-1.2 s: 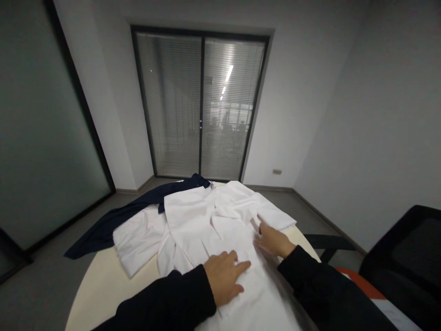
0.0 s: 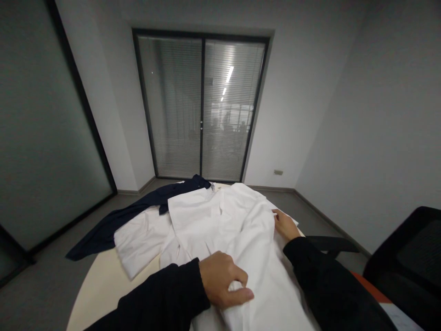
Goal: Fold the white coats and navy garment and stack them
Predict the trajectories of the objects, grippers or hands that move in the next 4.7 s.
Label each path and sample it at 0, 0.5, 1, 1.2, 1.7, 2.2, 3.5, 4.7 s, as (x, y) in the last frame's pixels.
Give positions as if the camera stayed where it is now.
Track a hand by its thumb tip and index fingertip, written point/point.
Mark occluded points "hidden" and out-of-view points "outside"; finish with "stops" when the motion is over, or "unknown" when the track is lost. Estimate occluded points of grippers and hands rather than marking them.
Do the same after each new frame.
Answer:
white coat: (229, 248) (228, 250) (229, 250) (227, 252) (226, 253) (225, 254) (223, 256) (232, 251)
left hand: (249, 292)/(238, 293) (248, 326)/(248, 309) (212, 233)/(211, 238) (179, 198)/(175, 201) (200, 237)/(195, 232) (198, 252)/(191, 249) (185, 226)/(178, 225) (237, 239)/(236, 232)

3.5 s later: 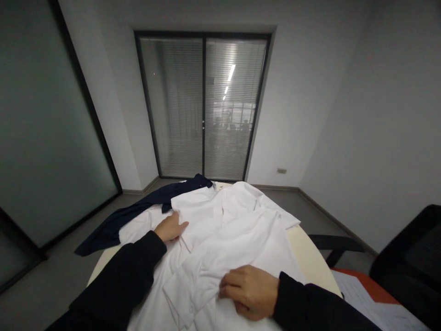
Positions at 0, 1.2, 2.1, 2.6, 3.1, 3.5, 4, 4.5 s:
white coat: (224, 252) (233, 248) (244, 238) (248, 238) (246, 238) (243, 238) stops
left hand: (187, 223)/(181, 222) (238, 236)/(236, 229) (250, 199)/(247, 198) (250, 198)/(251, 194) (245, 197)/(245, 196) (239, 187)/(239, 186) (249, 179)/(248, 178) (257, 198)/(246, 187)
right hand: (238, 306)/(219, 300) (266, 206)/(268, 210) (252, 209)/(249, 209) (265, 214)/(260, 206) (264, 216)/(258, 213) (276, 210)/(273, 208) (275, 204)/(277, 208) (281, 206)/(280, 209)

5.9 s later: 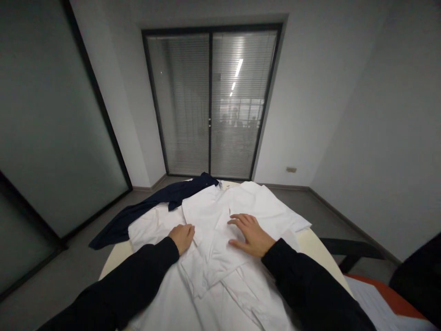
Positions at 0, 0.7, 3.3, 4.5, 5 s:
white coat: (227, 252) (228, 253) (215, 231) (215, 234) (220, 240)
left hand: (194, 228)/(191, 237) (180, 223)/(180, 213) (184, 222)/(190, 223) (180, 216)/(182, 211) (183, 211)/(184, 208)
right hand: (231, 244)/(228, 225) outside/(199, 285) unknown

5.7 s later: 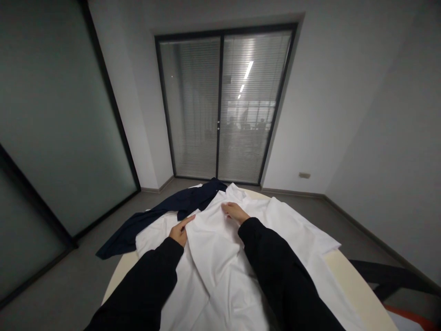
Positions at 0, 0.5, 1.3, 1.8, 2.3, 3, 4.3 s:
white coat: (232, 257) (226, 255) (233, 264) (242, 275) (247, 280) stops
left hand: (191, 225)/(194, 217) (188, 221)/(192, 218) (186, 225)/(192, 220) (184, 229)/(189, 226) (221, 301)/(220, 285) (218, 302)/(220, 264) (216, 302)/(219, 272)
right hand: (222, 203)/(223, 208) (214, 195)/(216, 187) (225, 236)/(226, 225) (255, 249)/(245, 240) (282, 265)/(276, 249) (289, 267)/(286, 264) (314, 323)/(329, 328)

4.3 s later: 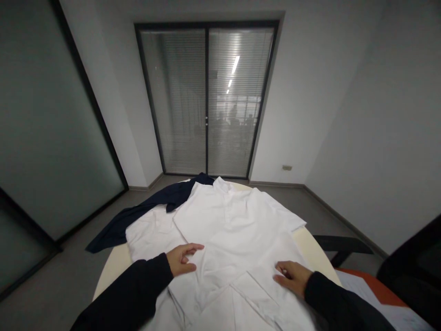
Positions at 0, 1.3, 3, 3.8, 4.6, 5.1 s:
white coat: (226, 250) (230, 247) (232, 256) (232, 264) (226, 254) (222, 251)
left hand: (198, 270)/(202, 249) (212, 282)/(221, 258) (229, 275)/(238, 244) (244, 249)/(249, 242) (218, 223)/(219, 217) (184, 211)/(180, 213)
right hand: (274, 277)/(286, 279) (287, 231)/(292, 235) outside/(254, 285) outside (251, 290)/(243, 255) (234, 270)/(230, 243)

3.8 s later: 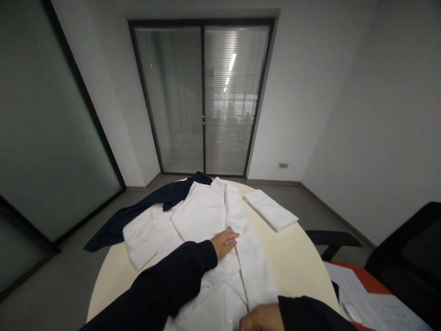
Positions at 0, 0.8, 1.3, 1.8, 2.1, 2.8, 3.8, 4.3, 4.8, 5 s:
white coat: (224, 257) (219, 249) (215, 246) (216, 246) (217, 248) (219, 250) (219, 253) stops
left hand: (237, 244)/(241, 237) (212, 220)/(213, 214) (180, 209)/(176, 211) (210, 215)/(207, 206) (218, 226)/(215, 218) (199, 294)/(193, 283) outside outside unknown
right hand: outside/(241, 329) (242, 281)/(236, 249) (226, 263)/(224, 238) (227, 262)/(224, 239) (227, 263)/(224, 239) (228, 262)/(224, 239) (241, 260)/(232, 261) (236, 258)/(230, 259) stops

